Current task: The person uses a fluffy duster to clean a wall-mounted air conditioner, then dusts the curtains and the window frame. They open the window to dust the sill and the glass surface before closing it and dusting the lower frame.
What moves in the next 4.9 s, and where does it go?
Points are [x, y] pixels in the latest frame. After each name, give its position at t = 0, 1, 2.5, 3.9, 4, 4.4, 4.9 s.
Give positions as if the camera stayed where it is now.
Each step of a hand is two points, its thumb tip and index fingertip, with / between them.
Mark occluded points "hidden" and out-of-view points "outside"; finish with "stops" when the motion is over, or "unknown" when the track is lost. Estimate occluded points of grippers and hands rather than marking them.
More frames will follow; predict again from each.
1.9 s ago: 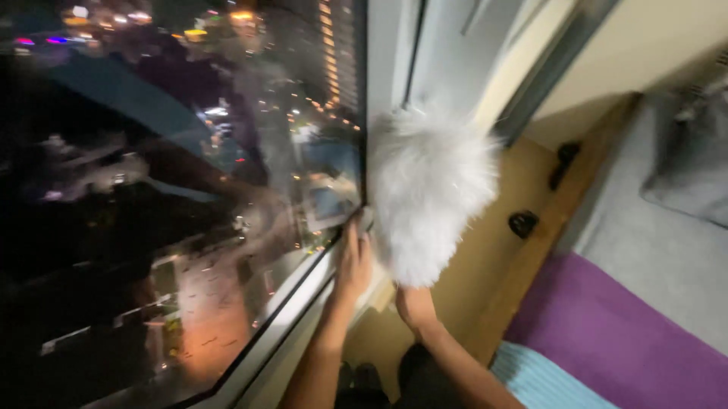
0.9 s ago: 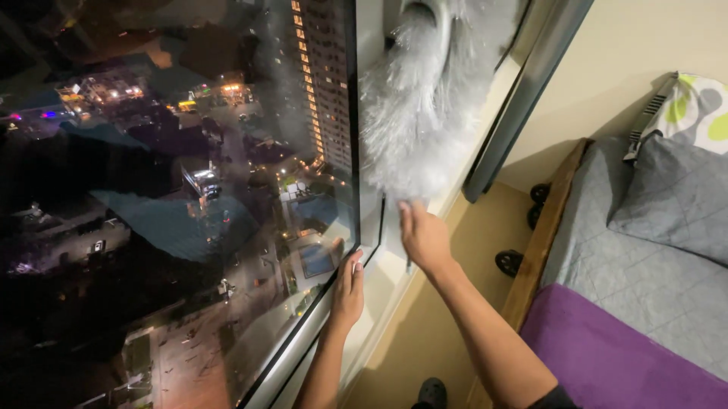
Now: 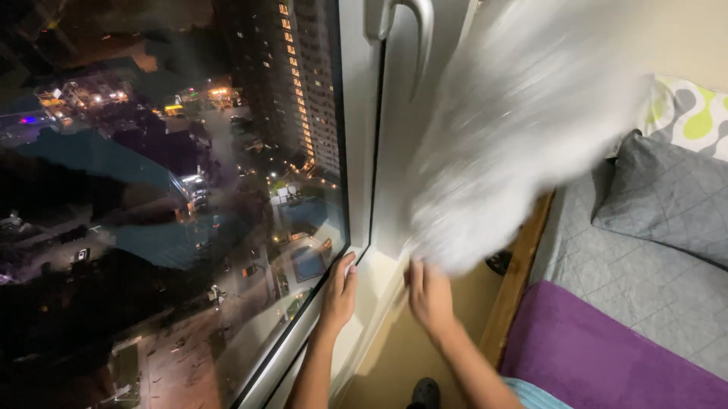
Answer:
fluffy grey duster: [506, 148] [451, 108] [456, 307] [491, 204] [489, 190] [498, 158] [477, 209]
left hand: [351, 268]/[352, 256] [346, 279]/[351, 266] [441, 322]/[429, 295] [453, 246]/[436, 217] [452, 248]/[437, 216] [436, 268]/[431, 239] [416, 276]/[413, 252]
right hand: [412, 267]/[412, 275] [398, 208]/[399, 223] [517, 336]/[523, 341] [541, 242]/[543, 255] [535, 242]/[537, 253] [518, 218]/[520, 208] [539, 266]/[531, 246]

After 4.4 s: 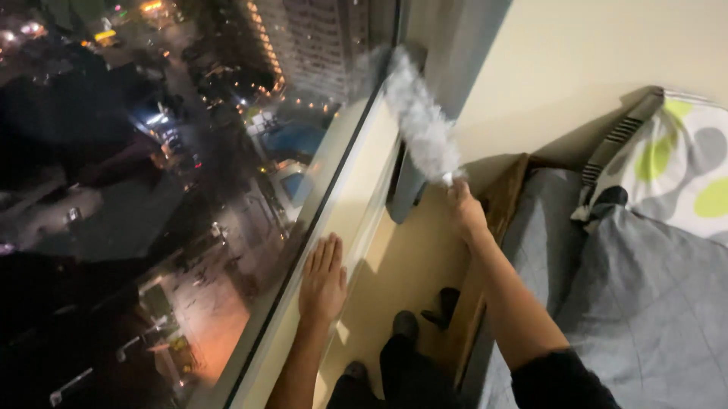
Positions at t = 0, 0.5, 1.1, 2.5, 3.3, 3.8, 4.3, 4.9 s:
fluffy grey duster: [427, 127] [402, 189] [393, 230] [258, 391] outside outside outside outside
left hand: [343, 268]/[335, 237] [321, 279]/[317, 252] [324, 269]/[295, 247] outside outside outside outside [249, 372]/[239, 384]
right hand: [447, 197]/[452, 185] [465, 251]/[459, 229] [475, 279]/[464, 266] [309, 294]/[296, 304] [315, 307]/[293, 315] outside [321, 300]/[311, 301] [324, 276]/[330, 276]

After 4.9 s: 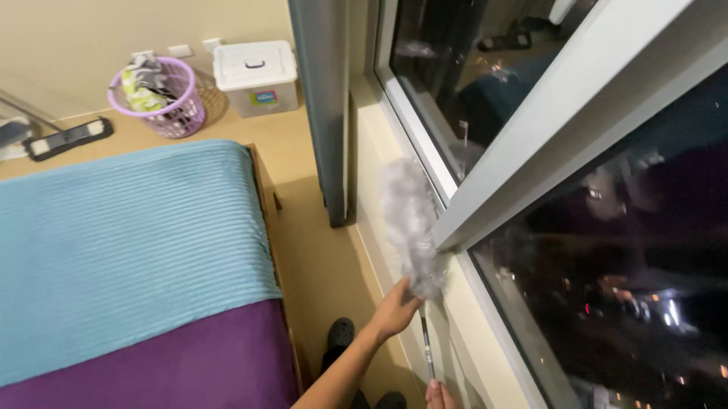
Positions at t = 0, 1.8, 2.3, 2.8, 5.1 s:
fluffy grey duster: [413, 239] [339, 189] [370, 169] [410, 141] hidden
blue-grey curtain: [322, 97] [322, 97] outside outside [345, 72]
left hand: [422, 299]/[418, 283] [315, 165]/[317, 166] [315, 83]/[269, 51] [271, 1]/outside [290, 134]/[288, 129]
right hand: [438, 394]/[433, 396] [354, 278]/[364, 285] unknown

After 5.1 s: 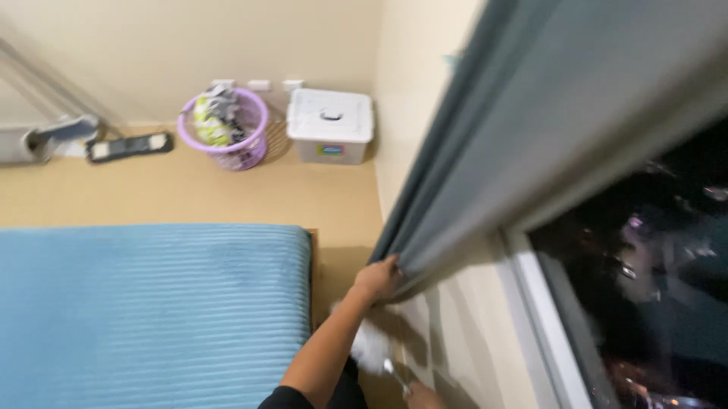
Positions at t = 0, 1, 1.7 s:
fluffy grey duster: hidden [384, 163] [253, 141]
blue-grey curtain: [466, 182] [405, 223] hidden
left hand: [400, 271]/[395, 257] [269, 239]/[267, 236] [268, 133]/[278, 140]

